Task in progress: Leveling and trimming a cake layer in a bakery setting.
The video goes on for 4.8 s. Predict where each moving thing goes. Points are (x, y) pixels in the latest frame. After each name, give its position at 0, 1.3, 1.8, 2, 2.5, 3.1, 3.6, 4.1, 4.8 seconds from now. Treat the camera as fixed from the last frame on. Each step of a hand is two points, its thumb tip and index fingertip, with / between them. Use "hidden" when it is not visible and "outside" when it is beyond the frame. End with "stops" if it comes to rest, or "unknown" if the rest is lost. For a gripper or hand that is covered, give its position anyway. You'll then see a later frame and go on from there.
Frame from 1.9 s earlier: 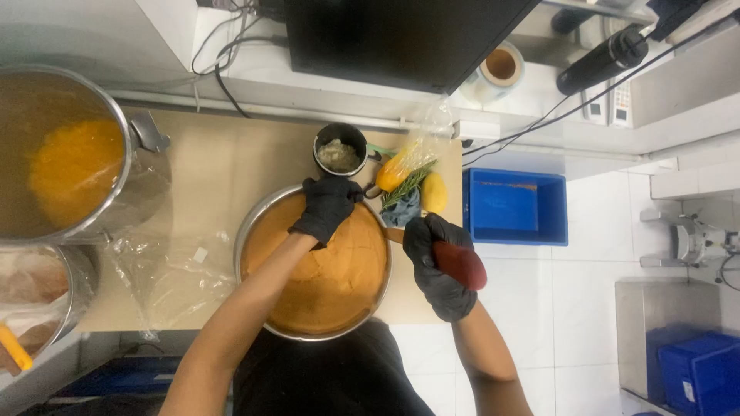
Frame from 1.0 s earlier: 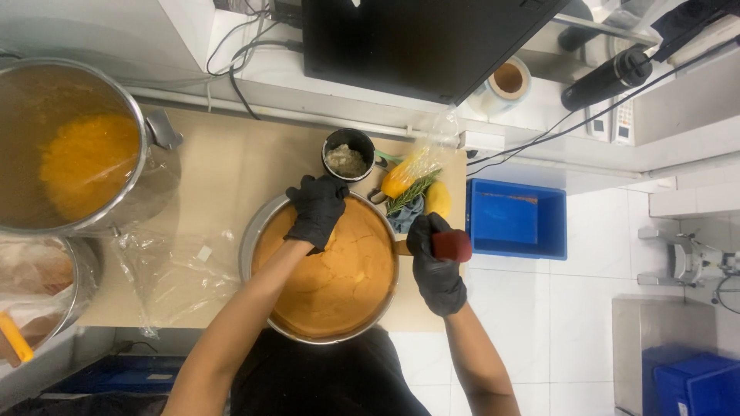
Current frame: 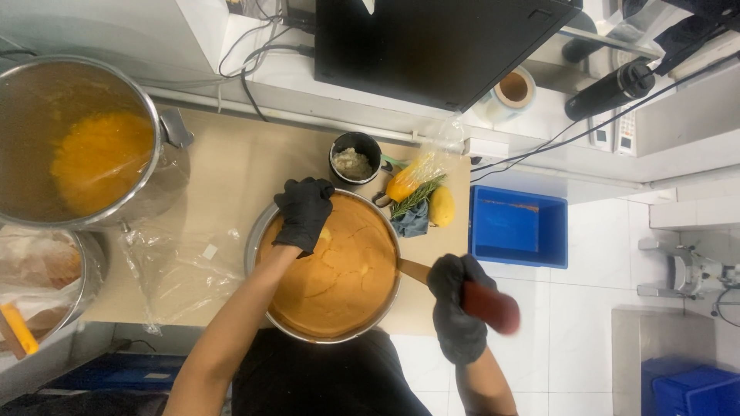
long knife with red handle: (445, 285) (427, 283) (429, 289) (448, 239) (434, 222) (462, 273) (440, 261) (476, 260) (431, 229)
left hand: (321, 195)/(328, 192) (307, 195)/(309, 191) (298, 194)/(300, 194) (283, 212)/(283, 213) (391, 217)/(393, 209) (378, 210)/(381, 212) (366, 199)/(369, 200) (359, 202)/(364, 202) (360, 202)/(364, 204)
right hand: (440, 264)/(445, 275) (431, 277)/(433, 284) (428, 270)/(432, 275) (456, 217)/(458, 225) (436, 199)/(438, 209) (478, 268)/(461, 268) (477, 247)/(467, 268) (490, 251)/(487, 260) (436, 213)/(435, 226)

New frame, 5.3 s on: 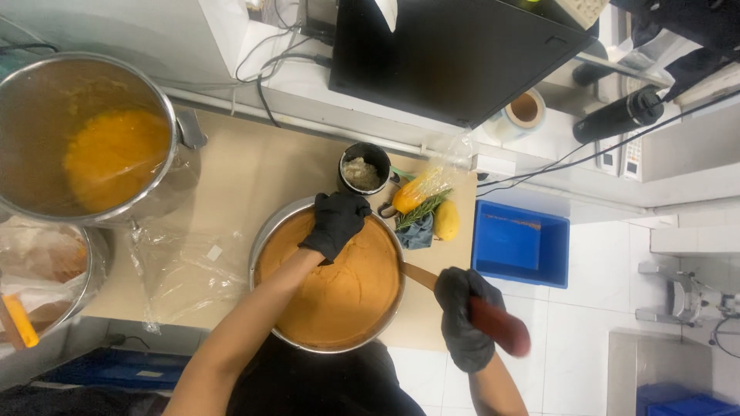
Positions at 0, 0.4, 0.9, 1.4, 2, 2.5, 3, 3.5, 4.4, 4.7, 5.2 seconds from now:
long knife with red handle: (451, 295) (445, 299) (441, 289) (446, 284) (398, 222) (423, 242) (441, 271) (434, 256) (435, 234) (414, 214) (425, 248)
round metal cake pan ring: (328, 276) (329, 276) (336, 276) (336, 275) (311, 266) (323, 268) (327, 268) (333, 271) (335, 263) (332, 265) (331, 271)
round sponge cake: (328, 277) (329, 277) (336, 277) (336, 276) (311, 267) (323, 269) (327, 270) (334, 272) (335, 264) (332, 267) (331, 272)
left hand: (362, 209)/(365, 212) (360, 211)/(364, 212) (360, 209)/(364, 210) (353, 208)/(357, 207) (368, 216)/(366, 214) (375, 214)/(372, 213) (371, 209)/(370, 211) (364, 204)/(368, 205) (330, 198)/(328, 200) (367, 208)/(366, 200) (383, 211)/(381, 189)
right hand: (469, 287)/(460, 282) (449, 283)/(444, 288) (462, 273)/(458, 286) (458, 264)/(457, 276) (395, 206)/(395, 214) (433, 236)/(427, 234) (445, 265)/(448, 253) (433, 240)/(441, 254) (437, 214)/(440, 228) (414, 201)/(413, 205) (427, 232)/(427, 237)

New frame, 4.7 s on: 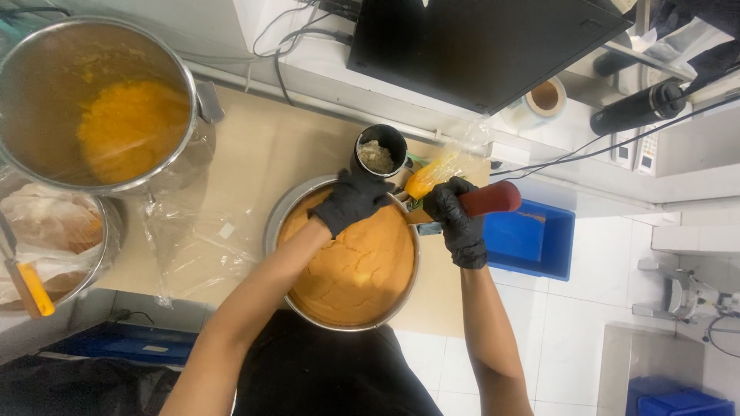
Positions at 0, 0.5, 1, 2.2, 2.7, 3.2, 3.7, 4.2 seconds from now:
long knife with red handle: (439, 210) (447, 245) (466, 275) (456, 272) (493, 285) (468, 232) (470, 244) (471, 269)
left hand: (386, 199)/(385, 191) (402, 203)/(401, 181) (392, 195)/(385, 199) (362, 185)/(366, 185) (395, 185)/(391, 180) (393, 197)/(392, 201) (391, 196)/(391, 198) (378, 192)/(385, 191)
right hand: (440, 197)/(438, 200) (451, 229)/(450, 234) (465, 244)/(465, 264) (470, 254)/(473, 264) (505, 259)/(499, 270) (474, 224)/(463, 224) (467, 234)/(466, 225) (474, 265)/(474, 274)

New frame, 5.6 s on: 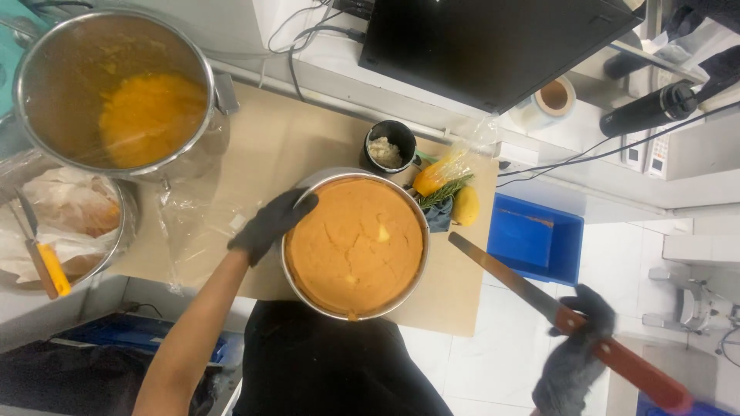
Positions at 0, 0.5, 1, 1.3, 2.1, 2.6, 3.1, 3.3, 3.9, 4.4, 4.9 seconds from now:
long knife with red handle: (550, 309) (437, 290) (429, 283) (424, 279) stops
round metal cake pan ring: (355, 246) (353, 249) (355, 263) (368, 213) (344, 240) (340, 242) (340, 244) (344, 247) (290, 232) (159, 294) (198, 272)
round sponge cake: (355, 246) (354, 244) (359, 254) (368, 222) hidden hidden hidden (357, 240) stops
left hand: (317, 199)/(311, 191) (292, 222)/(291, 215) (296, 218)/(305, 197) (306, 226)/(300, 163) (327, 291)/(339, 278) (340, 280)/(355, 223) (353, 286)/(359, 223) (349, 283)/(357, 224) (315, 324)/(318, 296) (173, 373)/(181, 365) (196, 329)/(199, 315)
right hand: (587, 310)/(567, 294) (450, 289)/(433, 284) (435, 251)/(413, 245) (465, 215)/(435, 199) (392, 220)/(398, 204) (390, 226)/(399, 222) (394, 234)/(399, 226) (406, 239)/(411, 217) (390, 217)/(395, 200) (411, 231)/(404, 223) (401, 235)/(392, 227)

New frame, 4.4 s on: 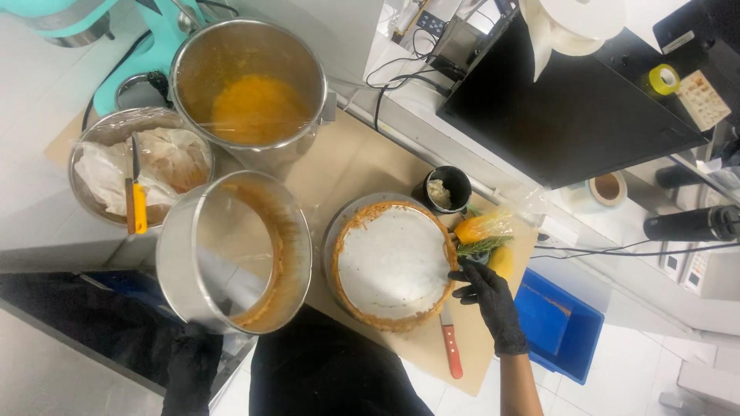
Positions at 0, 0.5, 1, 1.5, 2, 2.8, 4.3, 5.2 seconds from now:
long knife with red handle: (446, 322) (446, 322) (446, 322) (453, 327) (482, 313) (474, 272) (431, 348) (438, 342)
round metal cake pan ring: (235, 252) (261, 246) (266, 230) stops
round sponge cake: (393, 266) (393, 266) (393, 266) (393, 266) (397, 260) (391, 251) (395, 254) (396, 255)
metal cake turntable: (382, 253) (382, 253) (382, 253) (382, 253) (395, 254) (391, 253) (393, 257) (395, 262)
green rosemary sprig: (483, 245) (483, 245) (483, 245) (483, 245) (519, 264) (522, 273) stops
left hand: (203, 331)/(211, 326) (228, 300)/(236, 287) (215, 284)/(220, 276) (362, 270)/(366, 233) (388, 217)/(384, 197) (371, 221)/(367, 197) (392, 293)/(415, 262) (390, 313)/(413, 271)
right hand: (468, 269)/(460, 261) (457, 270)/(447, 261) (467, 321)/(470, 315) (449, 357)/(452, 355) (439, 336)/(444, 317) (437, 309)/(435, 302) (420, 385)/(400, 377) (428, 375)/(408, 367)

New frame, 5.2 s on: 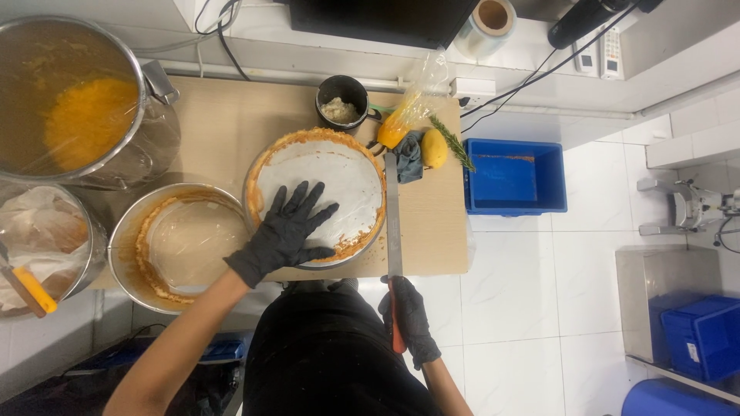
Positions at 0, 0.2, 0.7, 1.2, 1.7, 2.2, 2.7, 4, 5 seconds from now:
long knife with red handle: (394, 248) (391, 244) (393, 243) (392, 245) (392, 231) (388, 232) (382, 230) (385, 240) (386, 249)
left hand: (331, 251)/(329, 201) (311, 282)/(336, 219) (330, 270)/(341, 217) (338, 266)/(346, 215) (279, 161)/(249, 135) (275, 180)/(262, 153) (278, 182)/(257, 156) (348, 258)/(346, 212) (267, 156)/(263, 140)
right hand: (397, 280)/(383, 285) (395, 275)/(381, 279) (396, 272)/(382, 279) (395, 274)/(380, 282) (405, 268)/(392, 269) (388, 274)/(382, 264) (380, 265)/(372, 258) (389, 280)/(392, 259) (404, 288)/(393, 282)

